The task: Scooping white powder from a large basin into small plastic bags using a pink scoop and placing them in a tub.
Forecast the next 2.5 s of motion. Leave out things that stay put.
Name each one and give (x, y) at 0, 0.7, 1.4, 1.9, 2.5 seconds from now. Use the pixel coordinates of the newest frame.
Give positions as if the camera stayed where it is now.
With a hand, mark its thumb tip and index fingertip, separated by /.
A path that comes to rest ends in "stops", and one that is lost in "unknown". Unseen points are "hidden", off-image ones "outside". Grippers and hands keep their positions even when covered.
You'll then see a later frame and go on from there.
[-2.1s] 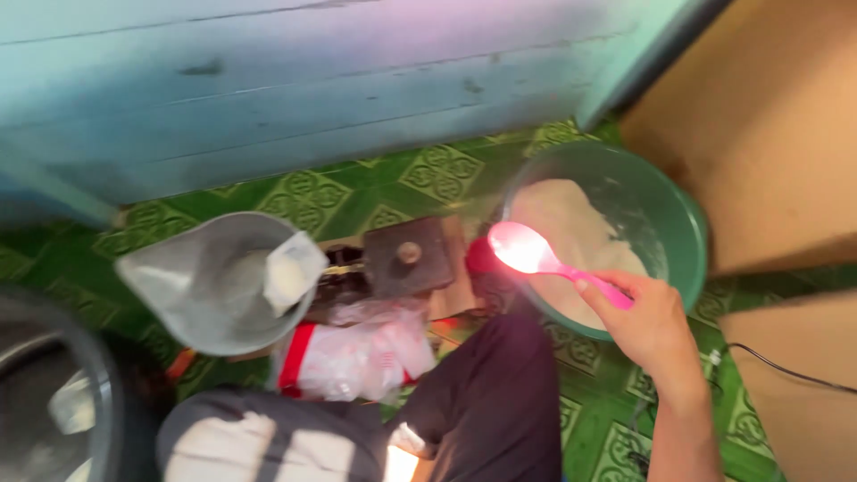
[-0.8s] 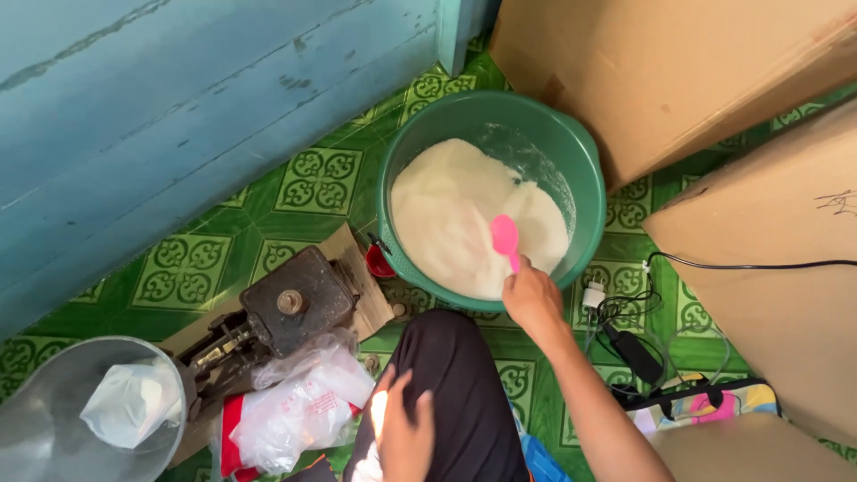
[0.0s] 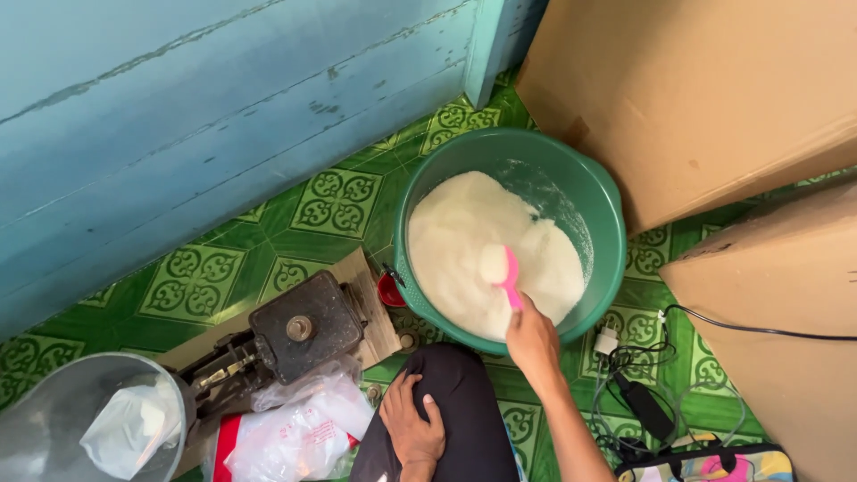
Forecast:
pink plastic scoop: (506, 273) (495, 284) (506, 285) (500, 312) (388, 413)
left hand: (430, 400)/(419, 379) (430, 396)/(418, 375) (428, 397)/(418, 375) (430, 397)/(420, 377) (442, 467)/(421, 430)
right hand: (518, 316)/(519, 291) (522, 313)/(521, 309) (523, 324)/(528, 304) (535, 347)/(540, 324) (444, 444)/(439, 407)

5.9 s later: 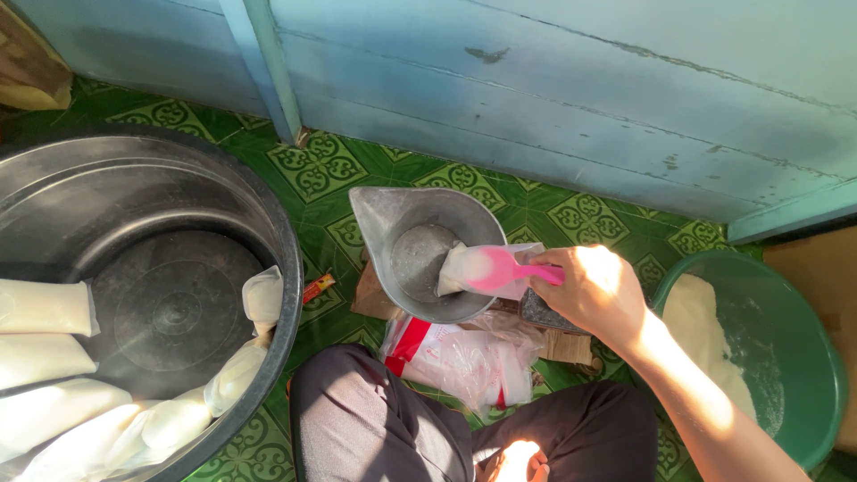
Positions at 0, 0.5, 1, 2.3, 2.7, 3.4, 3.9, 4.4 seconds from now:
pink plastic scoop: (506, 270) (507, 265) (580, 286) (720, 373) (725, 320) (697, 321) (690, 354) (686, 375)
right hand: (539, 275)/(538, 262) (532, 282)/(529, 277) (618, 312)/(618, 291) (744, 415)/(725, 417) (736, 362)/(730, 350) (713, 355)/(706, 351) (706, 397)/(702, 390) (700, 425)/(702, 412)

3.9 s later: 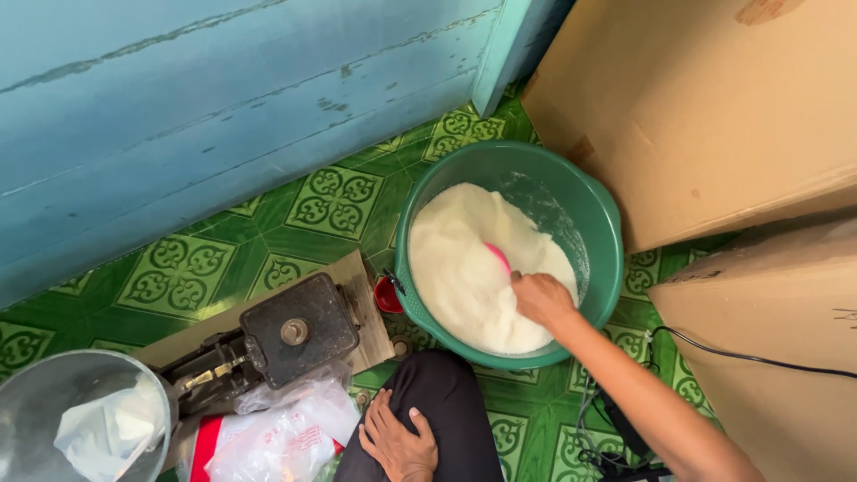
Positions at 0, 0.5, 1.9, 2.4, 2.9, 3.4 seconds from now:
pink plastic scoop: (499, 258) (491, 293) (502, 301) (500, 309) (497, 310) (505, 301)
right hand: (529, 292)/(527, 285) (523, 335)/(520, 320) (521, 336)/(508, 344) (526, 335)/(516, 351) (522, 335)/(513, 350) (528, 335)/(516, 339)

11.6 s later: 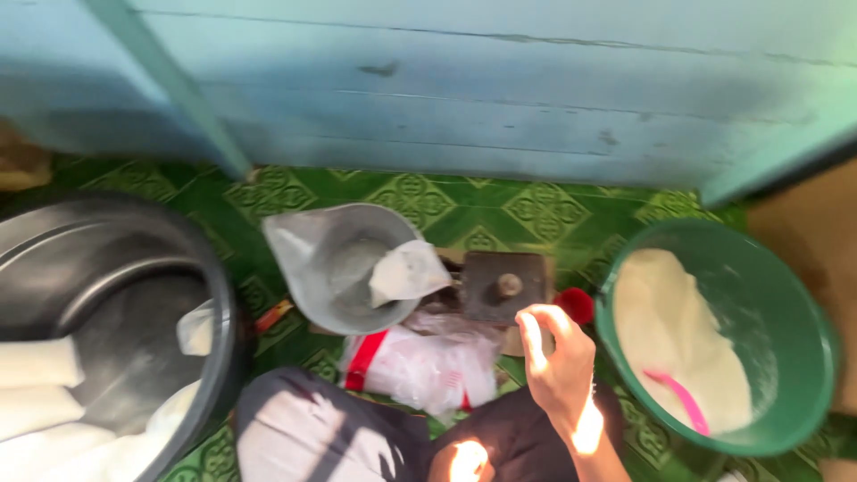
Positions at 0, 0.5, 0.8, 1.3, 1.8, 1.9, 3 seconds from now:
small clear plastic bag of white powder: (406, 273) (387, 266) (358, 263) (295, 284) (327, 347) (325, 353) (343, 290)
right hand: (521, 324)/(523, 318) (426, 268)/(434, 266) (399, 251)/(401, 252) (359, 265)/(364, 261) (367, 317)/(374, 316) (366, 323)/(373, 324) (383, 235)/(385, 233)

